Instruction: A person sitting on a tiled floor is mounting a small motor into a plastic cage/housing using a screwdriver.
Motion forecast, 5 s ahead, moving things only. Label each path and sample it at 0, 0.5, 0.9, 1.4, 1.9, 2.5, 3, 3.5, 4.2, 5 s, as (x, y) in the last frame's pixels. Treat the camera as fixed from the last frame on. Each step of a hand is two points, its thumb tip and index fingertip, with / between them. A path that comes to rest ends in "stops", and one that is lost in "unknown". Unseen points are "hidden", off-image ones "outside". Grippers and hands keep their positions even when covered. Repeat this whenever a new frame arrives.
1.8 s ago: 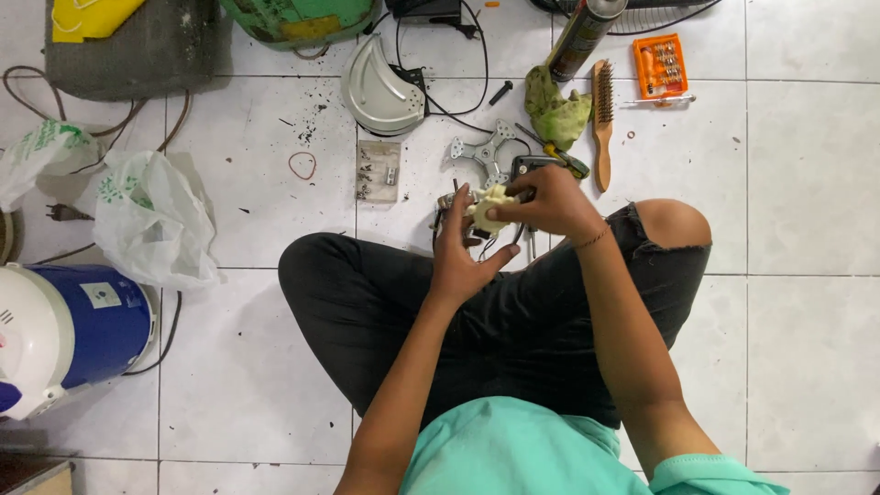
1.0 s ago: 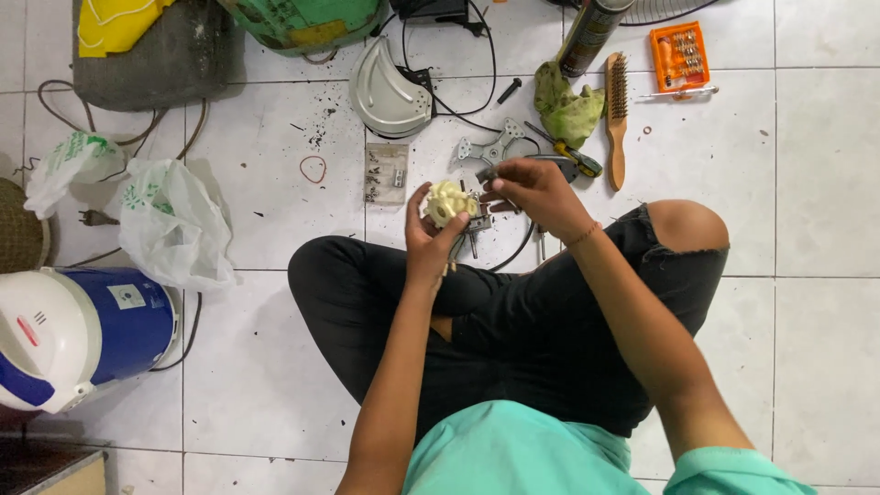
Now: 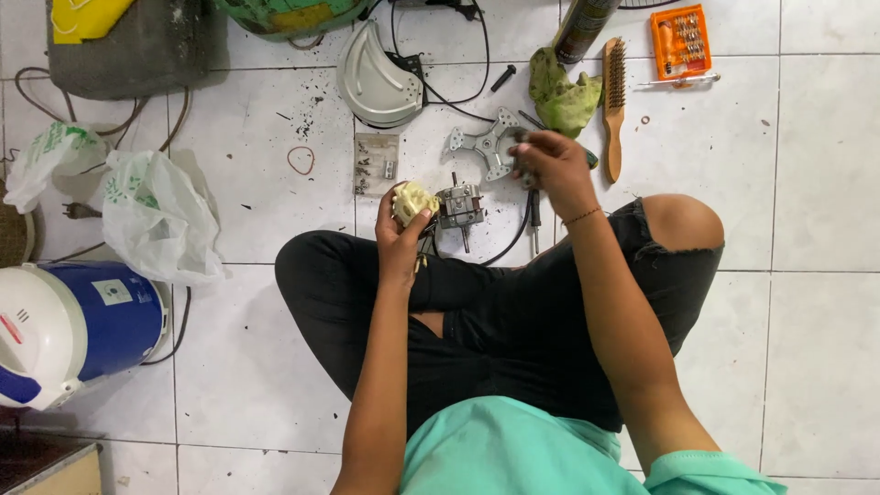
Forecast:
cream plastic gear housing: (414, 203) (417, 192) (425, 191) (393, 200) (347, 204) (374, 208) (370, 213) (372, 215) (426, 208) (424, 215)
small metal motor with black cable: (461, 208) (461, 208) (461, 208) (453, 199) (430, 141) (464, 205) (464, 196) stops
left hand: (426, 211)/(400, 184) (436, 204)/(418, 178) (439, 216)/(429, 185) (410, 219)/(397, 196) (361, 222)/(351, 200) (381, 221)/(377, 207) (372, 231)/(370, 209) (391, 233)/(380, 197) (448, 232)/(430, 190) (437, 224)/(419, 182)
right hand: (518, 147)/(518, 136) (485, 155)/(490, 148) (454, 167)/(436, 152) (449, 186)/(451, 187) (434, 125)/(427, 124) (471, 217)/(454, 182) (414, 215)/(409, 195) (412, 228)/(411, 221) (465, 206)/(459, 202) (462, 207)/(461, 205)

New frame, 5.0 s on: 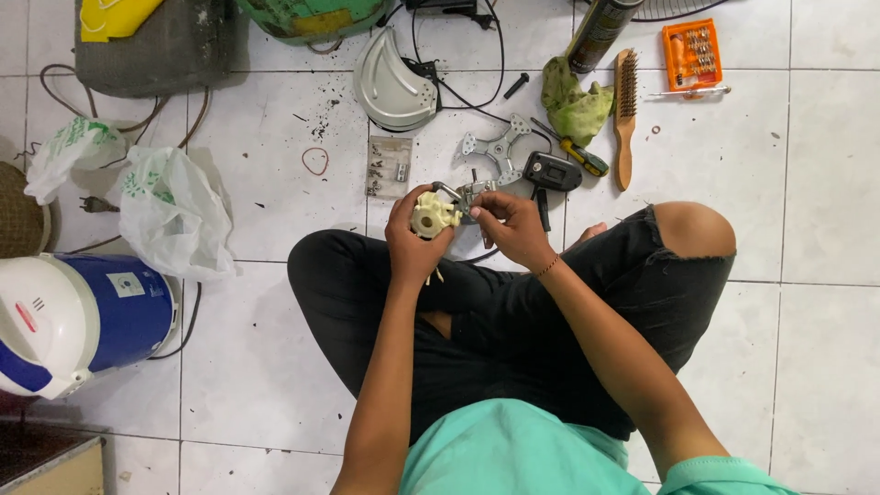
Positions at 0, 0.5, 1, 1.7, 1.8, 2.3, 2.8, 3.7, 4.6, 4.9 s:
left hand: (446, 226)/(430, 184) (441, 227)/(431, 181) (438, 226)/(421, 183) (445, 223)/(421, 187) (452, 224)/(420, 188) (466, 229)/(428, 200) (451, 228)/(417, 205) stops
right hand: (471, 209)/(470, 207) (464, 215)/(463, 213) (464, 214)/(461, 203) (463, 210)/(460, 204) (465, 210)/(461, 206) (472, 220)/(464, 218) (467, 227)/(469, 213) (460, 215)/(455, 214) stops

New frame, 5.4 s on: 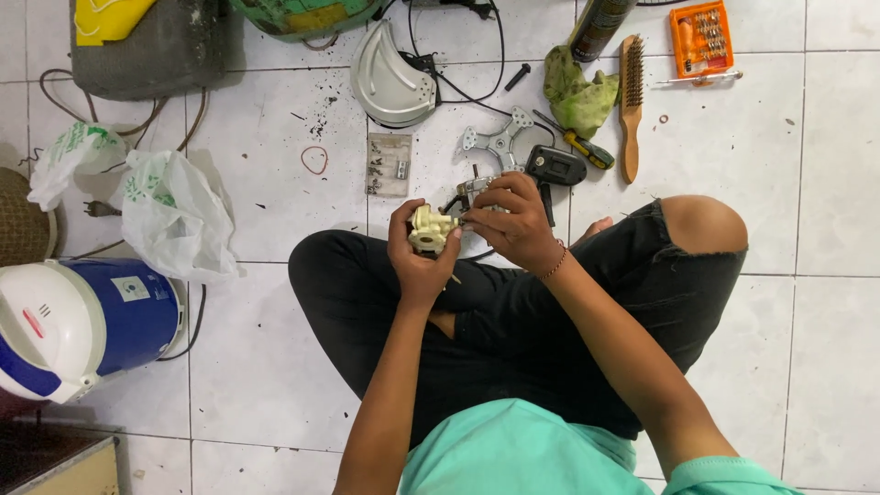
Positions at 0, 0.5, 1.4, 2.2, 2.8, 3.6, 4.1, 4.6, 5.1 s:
cream plastic gear housing: (430, 230) (430, 228) (422, 232) (410, 232) (391, 218) (381, 205) stops
yellow and black screwdriver: (582, 146) (582, 146) (582, 146) (572, 145) (534, 138) (496, 186) stops
left hand: (460, 229)/(424, 201) (456, 228)/(418, 201) (452, 229)/(415, 211) (435, 225)/(407, 212) (428, 212)/(383, 196) (414, 198)/(371, 181) (418, 199)/(374, 182) stops
right hand: (462, 219)/(466, 216) (457, 219)/(462, 212) (464, 211)/(469, 201) (589, 160)/(606, 150) (565, 135)/(557, 132) (508, 190)/(507, 173) stops

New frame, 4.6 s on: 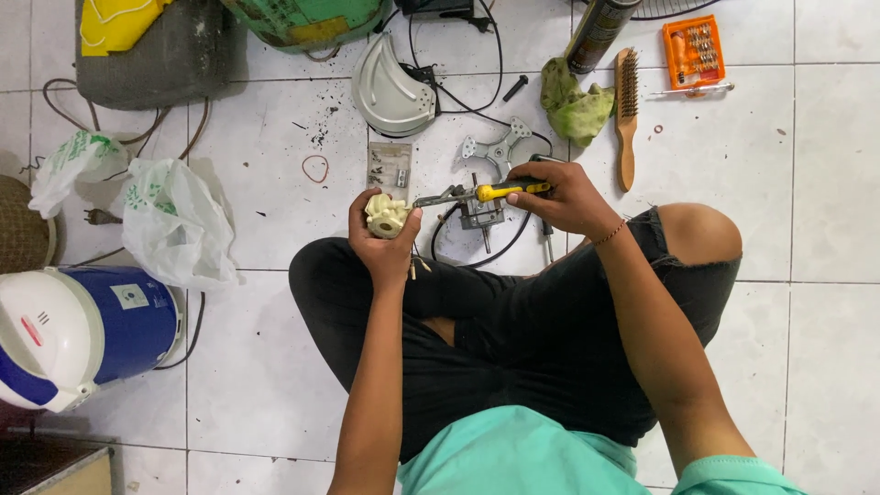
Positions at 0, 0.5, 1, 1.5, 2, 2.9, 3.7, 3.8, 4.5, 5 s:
yellow and black screwdriver: (500, 191) (503, 189) (497, 203) (499, 207) (500, 213) (500, 211) (495, 205) (495, 213) stops
right hand: (509, 198)/(509, 179) (508, 196)/(510, 178) (505, 205)/(504, 194) (505, 215)/(501, 202) (502, 217)/(495, 216) (504, 194)/(499, 215) (496, 216)/(495, 197) (498, 231)/(493, 219) (495, 224)/(494, 199) (487, 222)/(488, 205)

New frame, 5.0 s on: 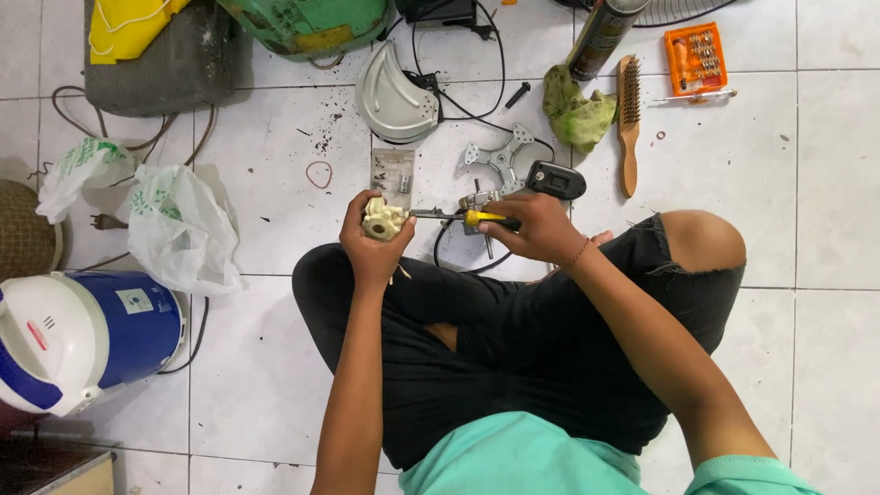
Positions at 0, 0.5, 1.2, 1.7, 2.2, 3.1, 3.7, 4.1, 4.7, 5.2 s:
left hand: (413, 218)/(380, 194) (413, 215)/(381, 193) (414, 217)/(387, 193) (416, 216)/(384, 185) (415, 222)/(387, 191) (414, 217)/(385, 192) (379, 202)/(373, 181) (382, 204)/(380, 185) (397, 200)/(382, 194) (409, 218)/(388, 208)
right hand: (483, 228)/(485, 211) (485, 219)/(485, 201) (484, 234)/(481, 225) (486, 224)/(481, 205) (487, 240)/(485, 213) (481, 230)/(479, 219) (479, 234)/(473, 217) (482, 235)/(480, 216) (482, 231)/(477, 212) (483, 238)/(475, 227)

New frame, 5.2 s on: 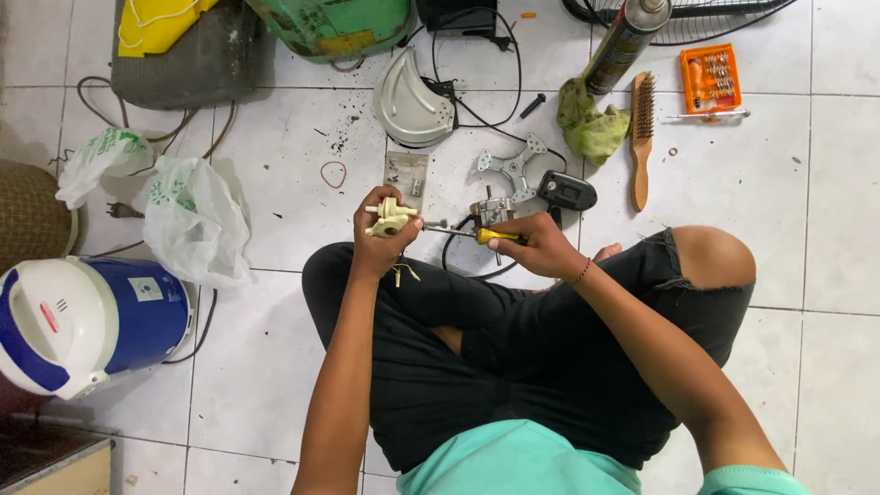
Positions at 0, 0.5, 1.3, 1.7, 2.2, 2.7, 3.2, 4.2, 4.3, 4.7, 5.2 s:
cream plastic gear housing: (390, 217) (396, 216) (422, 220) (435, 225) (448, 224) (459, 221) (460, 222) (464, 217) (459, 213) (466, 214) (464, 263)
yellow and black screwdriver: (498, 237) (509, 230) (611, 173) stops
left hand: (420, 220)/(400, 208) (428, 218)/(406, 202) (424, 212)/(427, 204) (444, 225)/(444, 209) (455, 217)/(461, 206) (474, 228)/(462, 185) (477, 232)/(462, 183) (481, 231)/(473, 188) (477, 222)/(467, 192) (483, 229)/(475, 185) (473, 279)/(492, 244)
right hand: (492, 243)/(485, 231) (506, 234)/(496, 230) (484, 230)/(471, 190) (486, 224)/(477, 209) (475, 228)/(473, 219) (481, 224)/(475, 230) (483, 226)/(472, 223) (484, 219)/(478, 235) (477, 223)/(469, 230) (476, 222)/(463, 224) (483, 241)/(489, 257)

